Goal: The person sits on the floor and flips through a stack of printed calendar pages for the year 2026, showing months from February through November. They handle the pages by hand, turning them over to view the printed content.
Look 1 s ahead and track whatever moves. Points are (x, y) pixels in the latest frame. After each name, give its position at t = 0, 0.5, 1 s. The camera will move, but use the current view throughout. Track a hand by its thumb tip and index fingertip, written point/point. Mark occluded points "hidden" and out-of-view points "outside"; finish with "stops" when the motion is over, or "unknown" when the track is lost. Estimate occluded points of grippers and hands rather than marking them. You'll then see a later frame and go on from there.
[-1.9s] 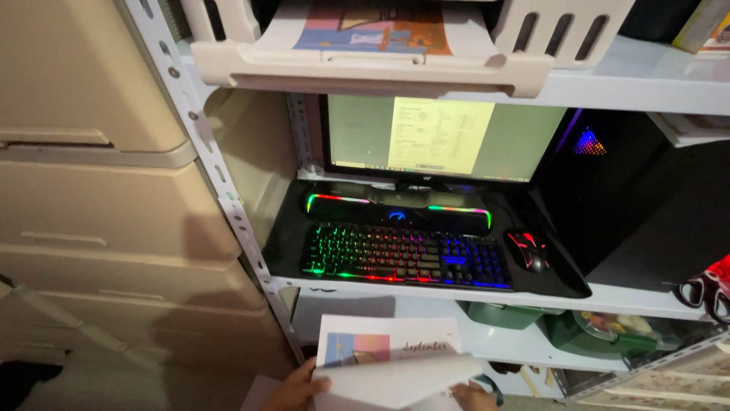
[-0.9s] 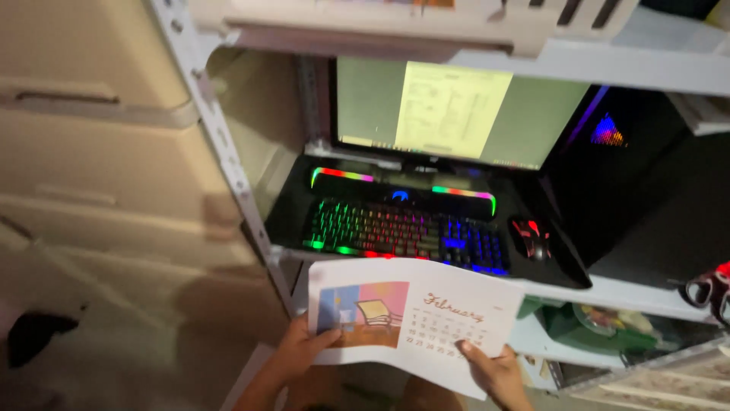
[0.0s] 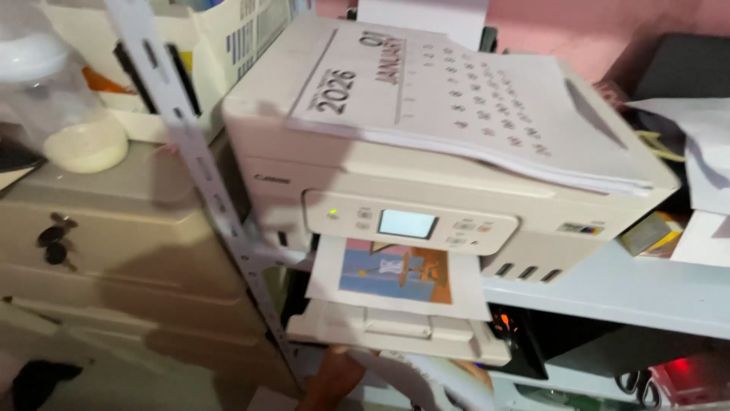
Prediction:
stack of illustrated calendar pages: (428, 385) (362, 386) (357, 375)
left hand: (376, 354)/(374, 355) (313, 310)/(319, 298) (319, 315)/(332, 307)
right hand: (452, 406)/(446, 384) outside outside

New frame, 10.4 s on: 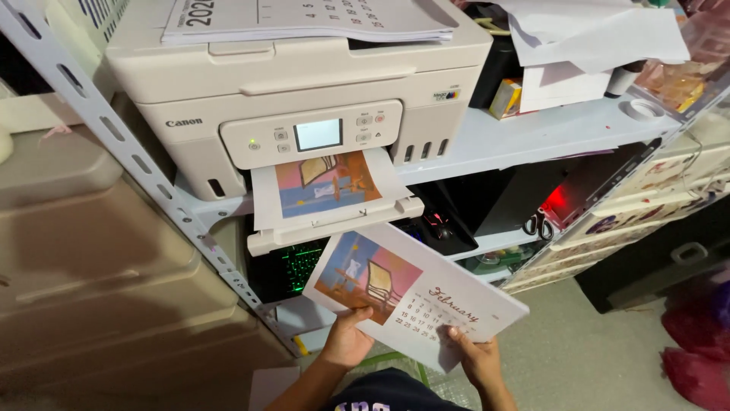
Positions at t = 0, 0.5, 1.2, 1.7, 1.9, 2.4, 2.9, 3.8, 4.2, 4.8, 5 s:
stack of illustrated calendar pages: (411, 295) (409, 314) (363, 314) (335, 313) (329, 308) (371, 315) (395, 335) (397, 332) (422, 326) (409, 317) (414, 314)
left hand: (371, 310)/(376, 300) (334, 299)/(332, 287) (291, 294)/(300, 292) (257, 302)/(268, 300) (251, 304)/(263, 295) (297, 300)/(301, 290) (318, 327)/(325, 315) (315, 330)/(325, 319) (336, 327)/(344, 311) (322, 329)/(329, 309) (328, 328)/(329, 305)
right hand: (450, 331)/(452, 318) (455, 341)/(455, 332) (408, 337)/(412, 323) (377, 338)/(380, 322) (371, 332)/(374, 314) (412, 343)/(416, 330) (437, 359)/(436, 344) (448, 356)/(445, 337) (541, 363)/(477, 323) (472, 368)/(464, 339) (474, 364)/(473, 337)

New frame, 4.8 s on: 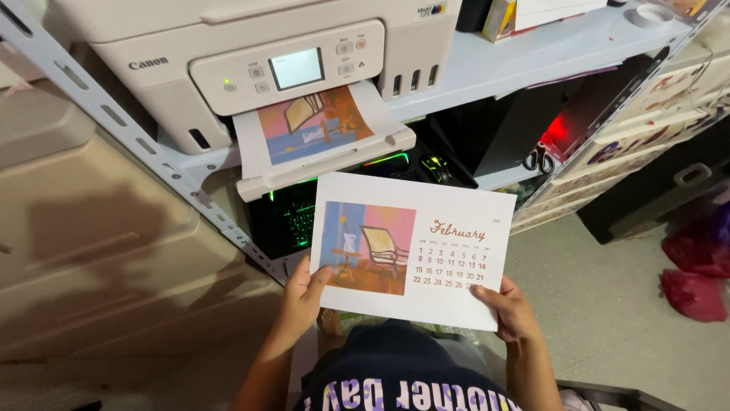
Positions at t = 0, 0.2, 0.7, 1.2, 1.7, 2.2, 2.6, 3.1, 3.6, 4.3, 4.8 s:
stack of illustrated calendar pages: (412, 251) (417, 248) (428, 247) (430, 249) (437, 252) (425, 250) (429, 248) (434, 258) (438, 265) (418, 258) (415, 257)
left hand: (327, 268)/(332, 250) (333, 266)/(332, 246) (346, 271)/(326, 228) (340, 271)/(345, 264) (349, 273)/(351, 265) (336, 268)/(320, 236) (345, 268)/(326, 224) (338, 278)/(349, 286) (352, 286)/(348, 284) (352, 283)/(352, 254) (342, 265)/(342, 241)
right hand: (475, 292)/(467, 268) (477, 289)/(475, 265) (487, 284)/(486, 264) (489, 286)/(487, 266) (495, 292)/(494, 270) (486, 284)/(484, 264) (489, 285)/(488, 263) (494, 288)/(493, 268) (489, 289)/(488, 272) (478, 289)/(476, 272) (475, 288)/(473, 271)

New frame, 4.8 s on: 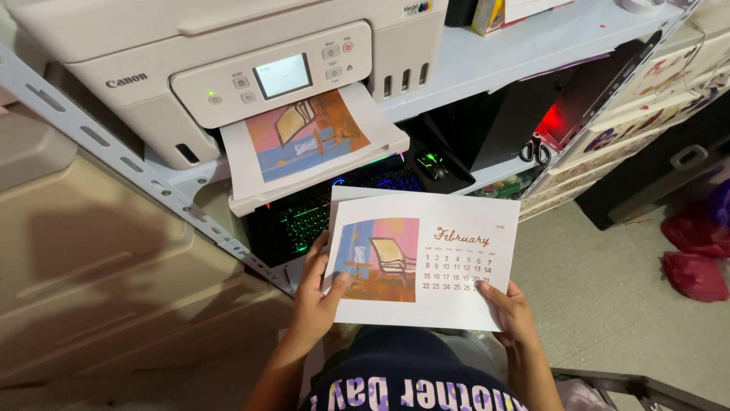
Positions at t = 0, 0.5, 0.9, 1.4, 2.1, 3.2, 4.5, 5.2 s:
stack of illustrated calendar pages: (419, 259) (420, 257) (417, 254) (413, 249) (408, 251) (391, 255) (388, 255) (386, 247)
left hand: (344, 273)/(343, 248) (339, 273)/(330, 246) (336, 269)/(324, 241) (340, 263)/(331, 240) (331, 266)/(324, 249) (312, 275)/(304, 256) (311, 276)/(305, 261) (311, 268)/(305, 253)
right hand: (481, 287)/(477, 269) (482, 285)/(479, 268) (479, 282)/(476, 264) (511, 265)/(485, 265) (515, 259)/(478, 251) (492, 267)/(493, 235) (471, 286)/(492, 245) (470, 292)/(474, 266)

